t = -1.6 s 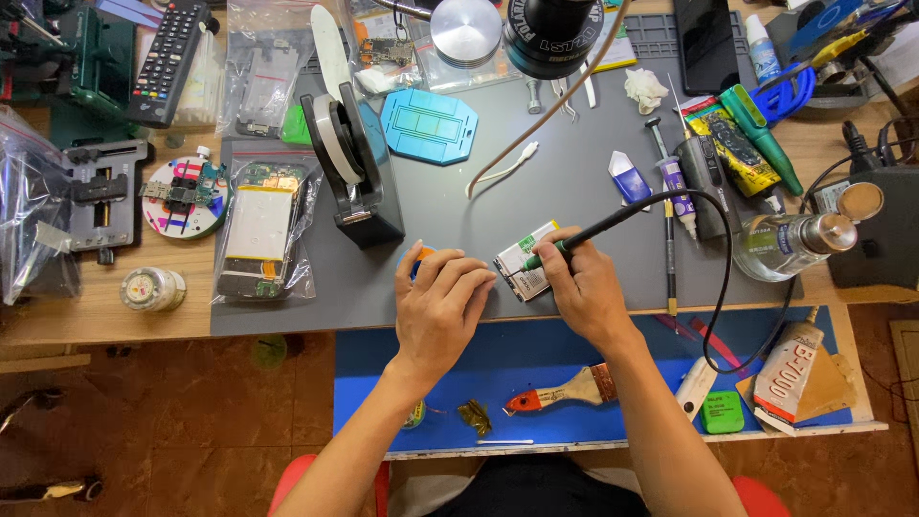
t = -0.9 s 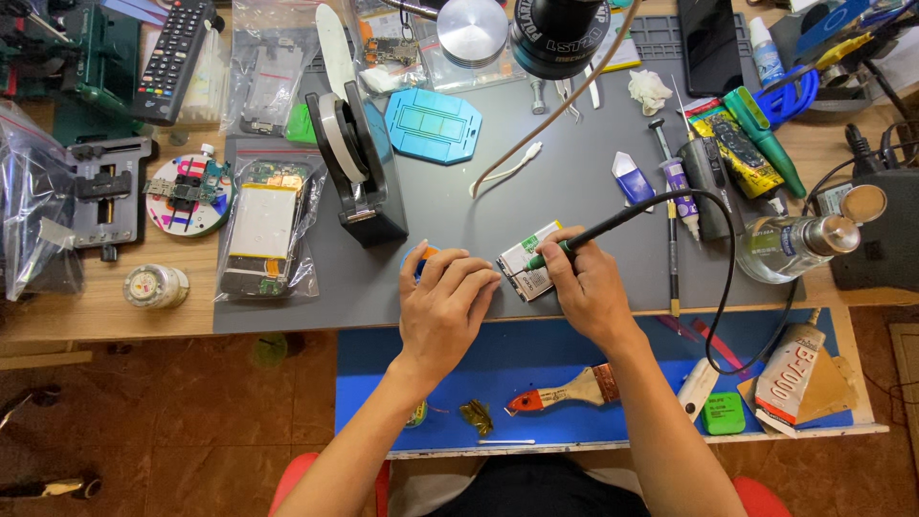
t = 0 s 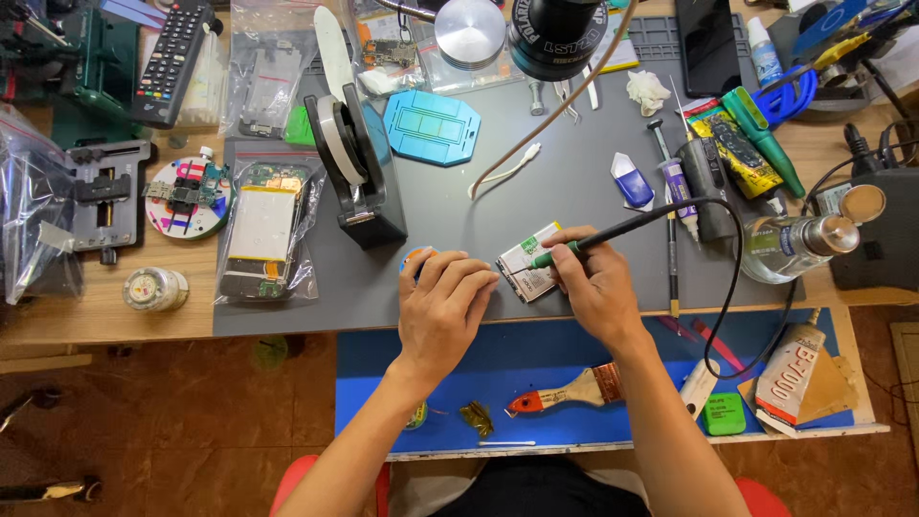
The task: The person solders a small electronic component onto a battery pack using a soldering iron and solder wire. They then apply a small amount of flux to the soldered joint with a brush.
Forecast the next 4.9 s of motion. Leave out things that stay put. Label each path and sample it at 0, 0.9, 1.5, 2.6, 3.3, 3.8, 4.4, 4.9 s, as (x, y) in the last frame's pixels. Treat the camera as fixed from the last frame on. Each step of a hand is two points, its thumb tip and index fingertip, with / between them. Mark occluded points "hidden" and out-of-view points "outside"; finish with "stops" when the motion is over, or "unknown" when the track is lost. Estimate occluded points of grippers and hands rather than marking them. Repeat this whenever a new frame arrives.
black and green soldering iron: (584, 243) (584, 249) (583, 248) (584, 248) (599, 248) (916, 398) outside outside
blue and orange solder wire spool: (418, 263) (418, 265) (417, 265) (417, 266) (418, 263) (422, 266) (441, 277) (441, 277)
left hand: (492, 278)/(493, 275) (495, 277)/(495, 275) (493, 277)/(494, 275) (497, 277)/(495, 275) (487, 275)/(489, 271) (487, 276)/(495, 276) (478, 279)/(474, 251) (481, 279)/(479, 252)
right hand: (559, 248)/(547, 249) (555, 252)/(547, 254) (553, 251)/(543, 253) (554, 251)/(544, 252) (571, 247)/(560, 248) (896, 385)/(884, 377) outside outside

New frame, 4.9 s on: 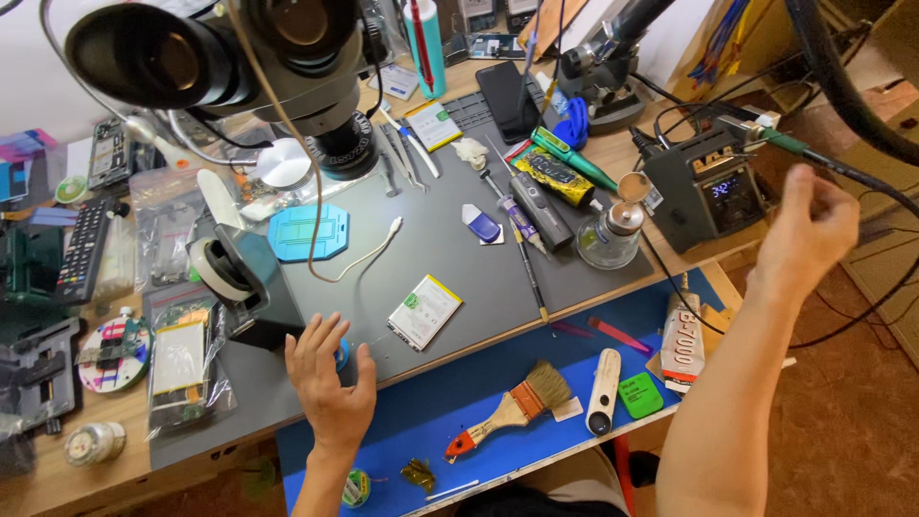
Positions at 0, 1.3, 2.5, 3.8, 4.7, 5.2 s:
left hand: (361, 347)/(348, 325) (346, 351)/(328, 329) (346, 351)/(331, 327) (334, 351)/(322, 329) (328, 357)/(313, 336) (335, 359)/(315, 337)
right hand: (804, 169)/(809, 180) (448, 299)/(451, 299) (449, 302)/(448, 302) (607, 295)/(598, 285) (489, 361)/(478, 350) (433, 370)/(424, 361)

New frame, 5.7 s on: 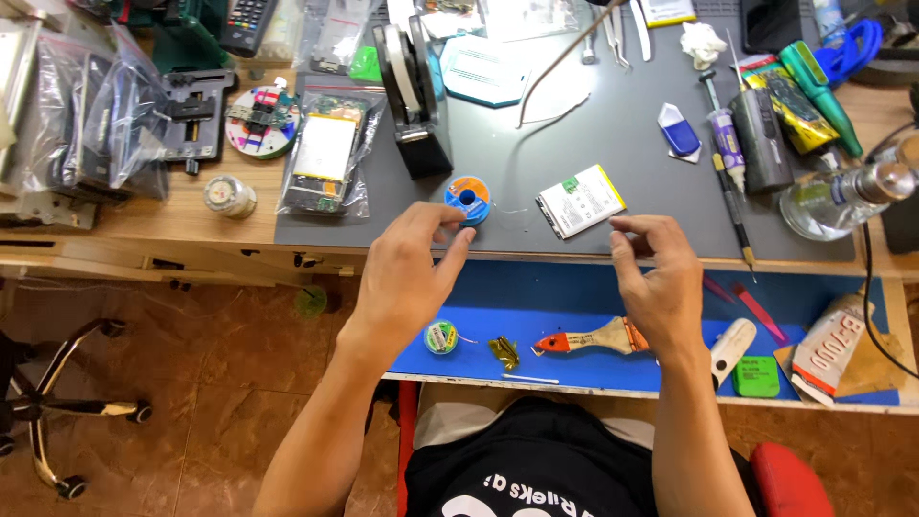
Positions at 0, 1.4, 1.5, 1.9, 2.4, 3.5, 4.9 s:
small green desoldering wick spool: (441, 337) (528, 230) (535, 238) (541, 262) (542, 263) (642, 165) (615, 178)
left hand: (469, 234)/(461, 220) (527, 209)/(529, 216) (537, 221)/(540, 217) (549, 246)/(551, 242) (554, 248)/(554, 242) (500, 212)/(508, 195) (492, 196)/(503, 180)
right hand: (618, 234)/(614, 221) (618, 220)/(611, 211) (596, 233)/(594, 220) (561, 226)/(553, 237) (565, 230)/(556, 239) (661, 165)/(669, 156) (630, 172)/(628, 165)

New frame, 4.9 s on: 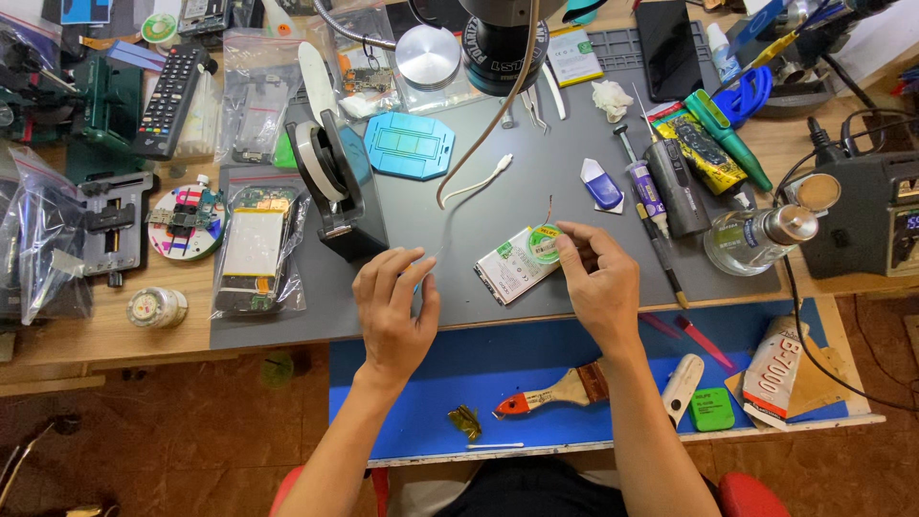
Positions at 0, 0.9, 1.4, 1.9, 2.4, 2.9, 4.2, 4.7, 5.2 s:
small green desoldering wick spool: (544, 244) (528, 251) (444, 306) (459, 314) (443, 314) (446, 317) (439, 337) stops
black and gold precision knife: (662, 257) (662, 257) (662, 257) (662, 257) (662, 257) (648, 253) (521, 339) stops
left hand: (428, 275)/(434, 260) (435, 297)/(442, 283) (450, 284)/(459, 285) (465, 293)/(474, 283) (454, 296)/(459, 288) (457, 298)/(465, 295) (466, 321)/(472, 325) stops
right hand: (558, 236)/(556, 227) (548, 249)/(541, 238) (526, 305)/(519, 294) (712, 307)/(689, 316) (616, 273)/(614, 259) (660, 278)/(660, 254) (500, 332)/(483, 305) stops

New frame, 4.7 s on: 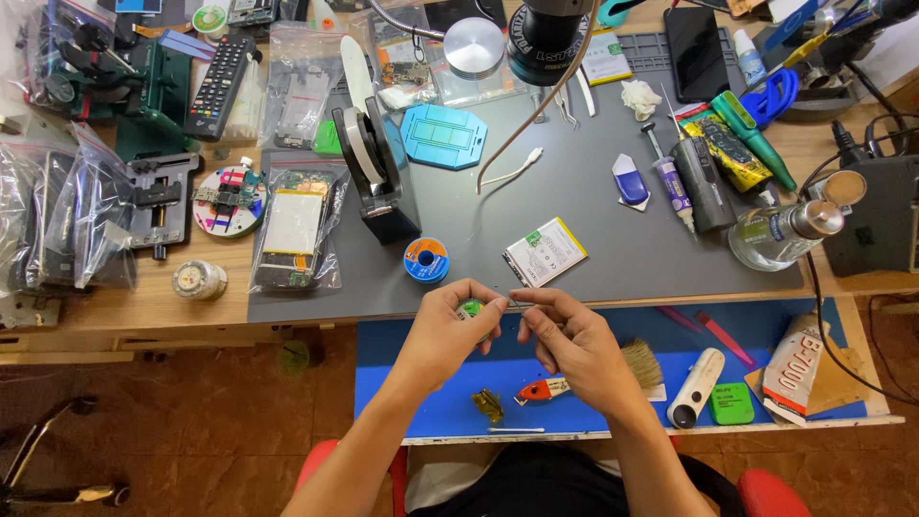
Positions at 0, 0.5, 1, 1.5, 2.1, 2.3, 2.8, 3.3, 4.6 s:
small green desoldering wick spool: (472, 314) (473, 314) (482, 318) (495, 327) (506, 338) (503, 336) (497, 330) (501, 330) (494, 325)
black and gold precision knife: (550, 316) (550, 316) (543, 315) (554, 324) (591, 327) (588, 325) (595, 320) (593, 320) (567, 323)
left hand: (502, 306)/(507, 307) (502, 305)/(506, 306) (505, 310)/(509, 314) (520, 319)/(514, 332) (533, 336)/(533, 336) (528, 335)/(529, 334) (524, 324)/(530, 328) (530, 323)/(532, 329) (524, 310)/(527, 319)
right hand: (533, 312)/(513, 292) (530, 315)/(514, 293) (532, 318)/(516, 298) (537, 330)/(524, 308) (555, 324)/(550, 329) (552, 323)/(543, 338) (558, 311)/(549, 323) (546, 317)/(543, 327) (545, 331)/(532, 313)

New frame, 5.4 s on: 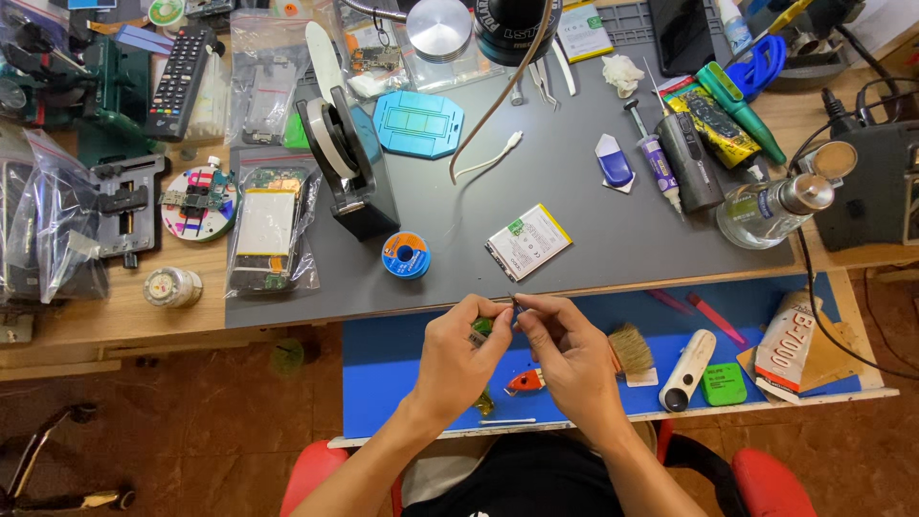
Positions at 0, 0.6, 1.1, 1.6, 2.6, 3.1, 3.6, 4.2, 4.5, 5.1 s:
small green desoldering wick spool: (481, 327) (481, 328) (469, 329) (478, 333) (478, 330) (476, 331) (486, 343) (483, 337) (499, 318) (492, 294)
black and gold precision knife: (534, 320) (538, 321) (581, 330) (566, 311) (546, 327) (545, 327) (542, 332) (581, 356) (569, 305) (577, 276)
left hand: (510, 316)/(509, 321) (509, 316)/(509, 322) (492, 297)/(493, 315) (506, 311)/(511, 316) (513, 320)/(518, 327) (512, 320)/(515, 327) (506, 326)/(510, 332) (501, 311)/(518, 307) (516, 296)/(522, 290) (520, 280)/(520, 278)
right hand: (525, 321)/(517, 301) (529, 323)/(516, 301) (552, 332)/(549, 309) (562, 322)/(542, 286) (535, 335)/(523, 318) (533, 332)/(523, 319) (521, 328)/(513, 318) (547, 353)/(585, 381) (575, 315)/(567, 342) (557, 282)/(542, 268)

